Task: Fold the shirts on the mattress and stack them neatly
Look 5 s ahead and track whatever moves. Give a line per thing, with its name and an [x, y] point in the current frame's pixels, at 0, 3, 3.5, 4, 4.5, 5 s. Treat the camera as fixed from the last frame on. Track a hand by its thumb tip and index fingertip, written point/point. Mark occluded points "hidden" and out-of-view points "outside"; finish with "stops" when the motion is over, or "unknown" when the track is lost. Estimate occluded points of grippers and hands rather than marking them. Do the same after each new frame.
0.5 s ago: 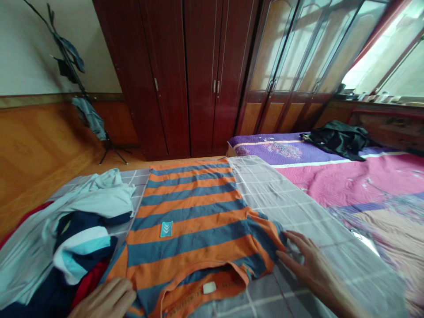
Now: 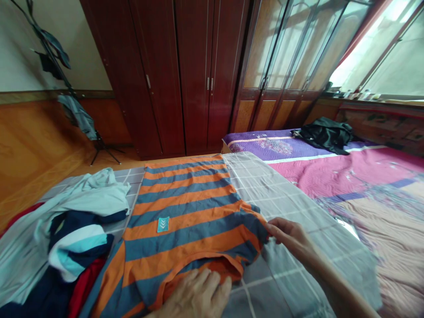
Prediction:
orange and blue striped T-shirt: [187, 217] [188, 209] [187, 209] stops
right hand: [266, 223]/[264, 229] [214, 161]/[216, 158] unknown

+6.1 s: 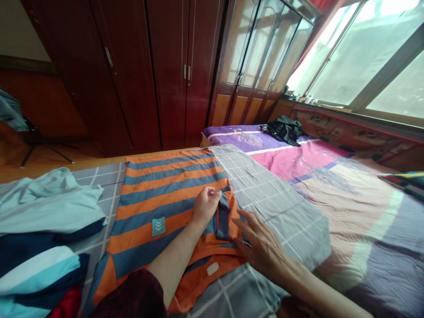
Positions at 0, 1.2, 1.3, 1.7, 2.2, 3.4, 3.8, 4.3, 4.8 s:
orange and blue striped T-shirt: [176, 210] [177, 210] [177, 210] [177, 209] [178, 209] [193, 194] [194, 194] stops
left hand: [219, 191]/[216, 190] [221, 212]/[220, 198] [223, 214]/[224, 198] [214, 206]/[218, 196] [247, 255]/[243, 249] [112, 278]/[110, 276] [97, 260]/[92, 270] [119, 260]/[115, 268] [33, 296]/[27, 289]
right hand: [240, 237]/[230, 223] [256, 243]/[257, 246] [257, 243]/[253, 242] [254, 248]/[244, 242] [228, 207]/[224, 201] [168, 301]/[144, 268] stops

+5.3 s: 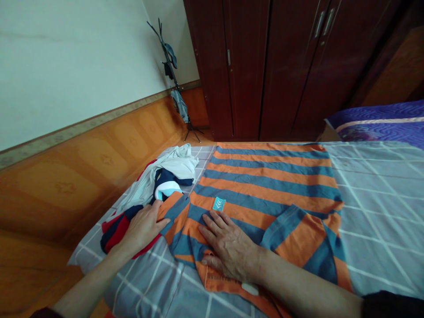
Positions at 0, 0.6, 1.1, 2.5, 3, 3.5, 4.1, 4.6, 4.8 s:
left hand: [166, 217]/[164, 209] [207, 191]/[207, 175] [201, 196]/[204, 191] [194, 251]/[203, 247] [198, 258]/[205, 262] [199, 264]/[204, 262] [187, 270]/[193, 277] [185, 267]/[189, 275] [186, 270]/[193, 276]
right hand: [200, 260]/[199, 227] [204, 264]/[199, 235] [202, 246]/[213, 249] [233, 204]/[226, 205] [240, 206]/[239, 207] [231, 223]/[231, 227] [224, 246]/[228, 255] [218, 241]/[222, 248] [225, 229]/[228, 236]

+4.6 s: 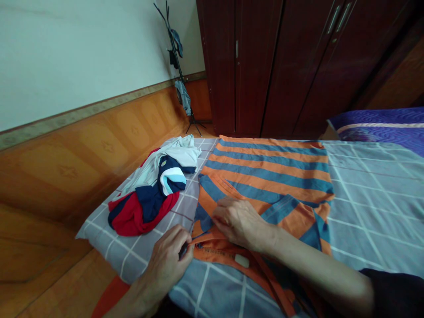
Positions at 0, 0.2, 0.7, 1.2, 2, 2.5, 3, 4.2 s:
orange and blue striped T-shirt: [264, 193] [263, 192] [263, 189] [262, 186] [249, 191] [248, 190] [248, 189] [252, 185]
left hand: [188, 241]/[191, 248] [188, 244]/[194, 249] [198, 206]/[203, 207] [207, 177]/[203, 178] [208, 181]/[203, 184] [208, 182]/[203, 185] [207, 182]/[204, 179] [199, 209]/[205, 214]
right hand: [219, 221]/[222, 227] [225, 212]/[227, 218] [231, 197]/[230, 195] [234, 192]/[227, 192] [291, 198]/[288, 196] [328, 220]/[326, 219] [339, 222]/[342, 215] [299, 299]/[273, 262]

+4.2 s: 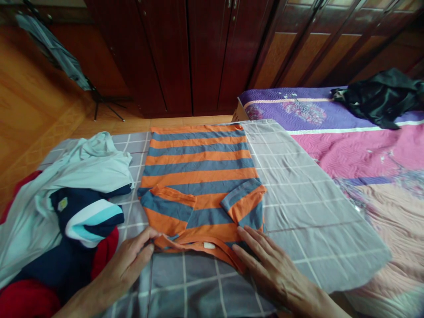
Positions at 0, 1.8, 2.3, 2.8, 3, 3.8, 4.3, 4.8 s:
orange and blue striped T-shirt: [202, 185] hidden [209, 191] [205, 175] stops

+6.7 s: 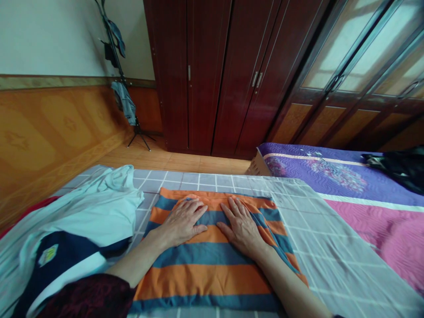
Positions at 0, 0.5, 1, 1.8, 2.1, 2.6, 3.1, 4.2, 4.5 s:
orange and blue striped T-shirt: [214, 242] [214, 245] [214, 241] [216, 255] [214, 289] [212, 274] [210, 279] [210, 273] [211, 273]
left hand: [207, 230]/[210, 209] [211, 241]/[215, 215] [209, 239]/[213, 212] [128, 304]/[140, 307] outside [195, 305]/[204, 268] [173, 306]/[183, 261] [178, 212]/[177, 217] [178, 213]/[176, 217]
right hand: [220, 224]/[222, 205] [218, 233]/[219, 208] [225, 223]/[228, 202] [300, 309]/[281, 296] outside [206, 316]/[204, 272] outside/[281, 279] [263, 224]/[261, 229] [269, 222]/[266, 227]

